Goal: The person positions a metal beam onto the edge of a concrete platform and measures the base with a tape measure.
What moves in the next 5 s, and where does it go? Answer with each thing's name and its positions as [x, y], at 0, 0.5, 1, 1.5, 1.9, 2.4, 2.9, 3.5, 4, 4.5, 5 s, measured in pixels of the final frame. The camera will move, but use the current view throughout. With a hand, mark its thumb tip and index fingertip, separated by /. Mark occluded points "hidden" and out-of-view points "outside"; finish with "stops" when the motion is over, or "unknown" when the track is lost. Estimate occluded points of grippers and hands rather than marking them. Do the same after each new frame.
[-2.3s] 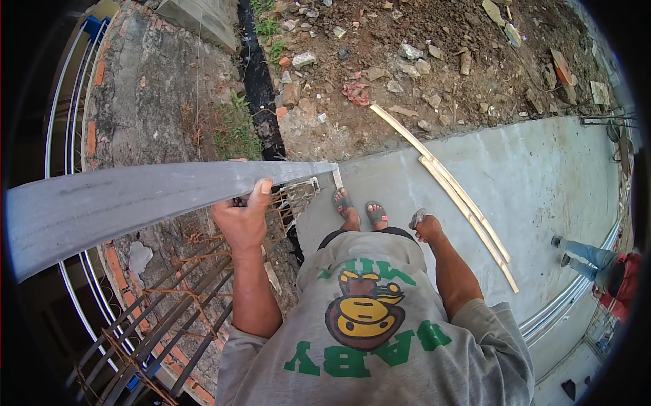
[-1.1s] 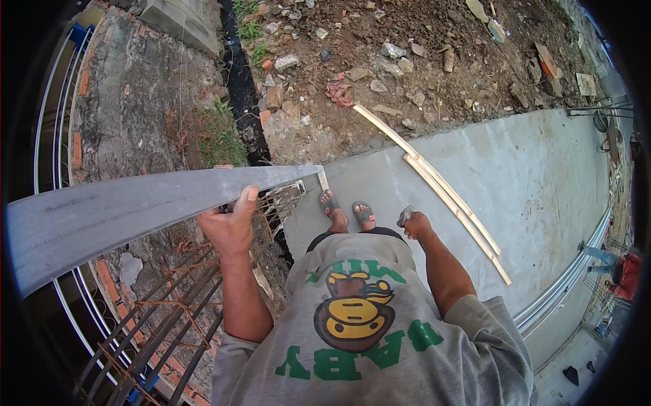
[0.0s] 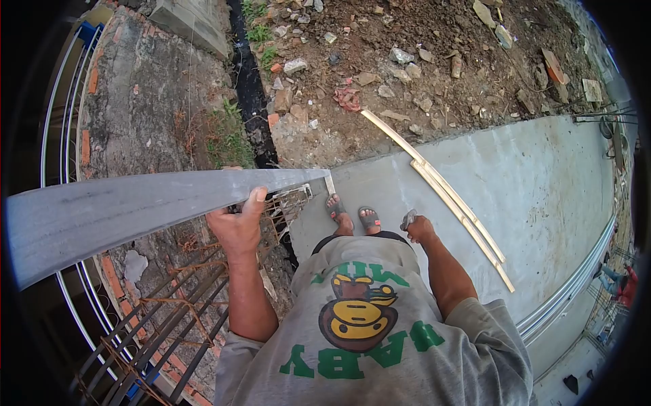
long grey metal beam: [178, 196] [176, 197] [175, 198] [176, 196] [175, 197] [173, 198] [172, 199] [174, 197] [173, 196] [162, 178] [111, 148]
claw hammer: [408, 219] [408, 219] [408, 218] [407, 219] [407, 221] [407, 221] [406, 222] [407, 220] [406, 219] [375, 166] [124, 193]
left hand: [262, 189]/[238, 173] [259, 189]/[236, 174] [258, 189]/[237, 174] [259, 189]/[236, 175] [260, 189]/[236, 174] [256, 191]/[236, 177] [255, 191]/[236, 179] [254, 193]/[236, 181] [248, 192]/[232, 182] [250, 189]/[233, 186] [254, 187]/[235, 181]
right hand: [405, 227]/[409, 233] [405, 226]/[409, 233] [403, 226]/[409, 230] [405, 227]/[409, 232] [406, 227]/[408, 234] [404, 228]/[408, 235] [404, 228]/[408, 235] [404, 227]/[408, 234] [404, 225]/[408, 232] [349, 170]/[354, 157] [128, 222]/[138, 174]

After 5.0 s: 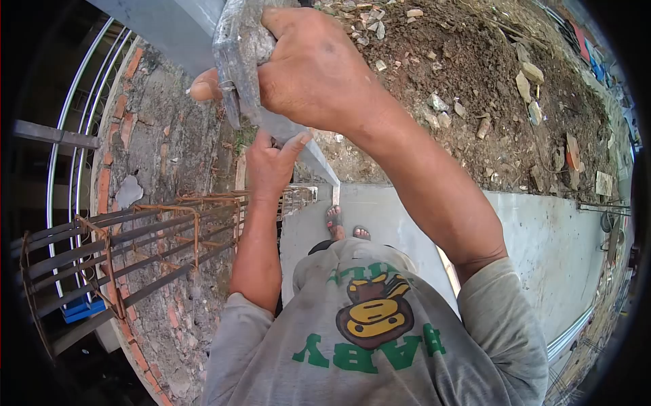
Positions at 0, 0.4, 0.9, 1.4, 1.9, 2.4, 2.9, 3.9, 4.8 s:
long grey metal beam: [203, 46] [264, 107] [269, 100] [267, 107] [169, 26] [154, 12] [284, 132] [294, 155] [311, 155]
claw hammer: [242, 56] [244, 46] [254, 39] [244, 46] [237, 44] [238, 32] [371, 119] hidden hidden
left hand: [308, 135]/[289, 127] [314, 128]/[293, 123] [314, 124]/[293, 117] [311, 125]/[294, 118] [319, 143]/[304, 141] [322, 156]/[311, 143] [319, 141]/[300, 140] [279, 141]/[268, 134] [323, 157]/[314, 153]
right hand: [232, 76]/[259, 53] [240, 64]/[262, 45] [258, 37]/[252, 35] [243, 61]/[263, 43] [247, 77]/[266, 56] [247, 78]/[268, 58] [364, 128]/[373, 121] [397, 239]/[399, 242] [479, 193]/[480, 191]

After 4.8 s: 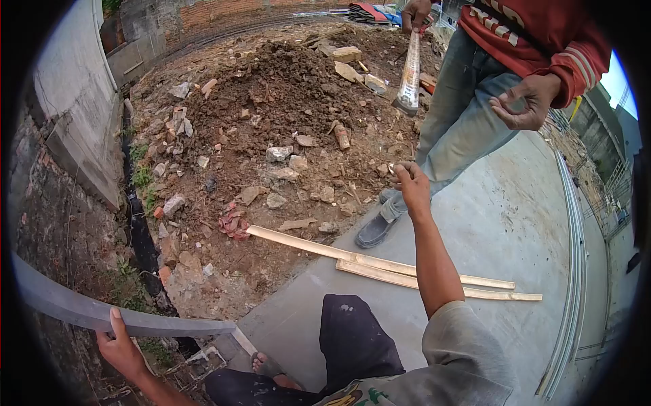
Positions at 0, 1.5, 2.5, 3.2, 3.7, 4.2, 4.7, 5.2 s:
long grey metal beam: [97, 316] [82, 284] [82, 297] [82, 303] [77, 287] [91, 295] [145, 366] [145, 366]
red tape measure: hidden [264, 200] [260, 252] [265, 267] [280, 283] [290, 308] [262, 354] [291, 371]
left hand: [110, 309]/[107, 311] [124, 302]/[115, 303] [118, 307]/[112, 309] [118, 305]/[112, 308] [117, 305]/[111, 306] [131, 318]/[120, 322] [256, 351]/[259, 353] [244, 346]/[244, 348]
right hand: [399, 166]/[397, 165] [261, 185]/[263, 185] [253, 249]/[258, 239] [251, 267]/[253, 258] [268, 285]/[270, 274] [281, 311]/[281, 301] [261, 363]/[262, 345] [286, 375]/[288, 363]

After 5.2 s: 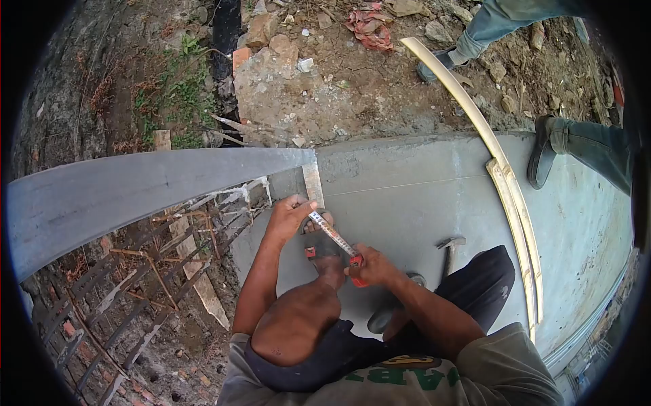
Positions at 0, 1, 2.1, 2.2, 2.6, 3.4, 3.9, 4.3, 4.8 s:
long grey metal beam: [142, 185] [142, 185] [142, 185] [142, 185] [160, 178] [167, 150] [175, 137] [174, 146] [168, 155]
red tape measure: [357, 270] [343, 244] [346, 241] [346, 241] [346, 240] [345, 243] [342, 244] stops
left hand: [316, 204]/[312, 204] [325, 212]/[323, 203] [334, 215]/[329, 203] [329, 212]/[323, 205] [320, 199]/[304, 201] stops
right hand: [346, 269]/[355, 249] [337, 225]/[338, 233] [339, 219]/[338, 228] [339, 218]/[338, 228] [340, 218]/[338, 227] [339, 222]/[338, 230] stops

